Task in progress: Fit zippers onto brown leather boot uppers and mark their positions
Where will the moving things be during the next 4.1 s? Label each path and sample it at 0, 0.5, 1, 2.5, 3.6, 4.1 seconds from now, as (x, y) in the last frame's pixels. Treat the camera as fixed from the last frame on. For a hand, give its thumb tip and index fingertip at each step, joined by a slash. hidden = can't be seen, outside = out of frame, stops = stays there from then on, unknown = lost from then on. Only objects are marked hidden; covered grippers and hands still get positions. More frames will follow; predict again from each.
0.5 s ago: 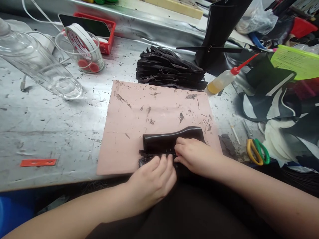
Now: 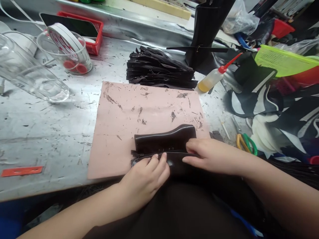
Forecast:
brown leather boot upper with zipper: (170, 153) (171, 150) (173, 148) (180, 149) (178, 155) (178, 153)
small dark leather patch: hidden hidden hidden (216, 134) (237, 126) (220, 140)
left hand: (161, 177)/(166, 165) (171, 174)/(177, 161) (177, 171)/(182, 161) (176, 168)/(182, 161) (161, 173)/(167, 163) (161, 172)/(168, 162)
right hand: (182, 160)/(191, 159) (187, 153)/(191, 158) (200, 153)/(207, 156) (212, 132)/(220, 133) (244, 127)/(238, 132) (224, 145)/(217, 145)

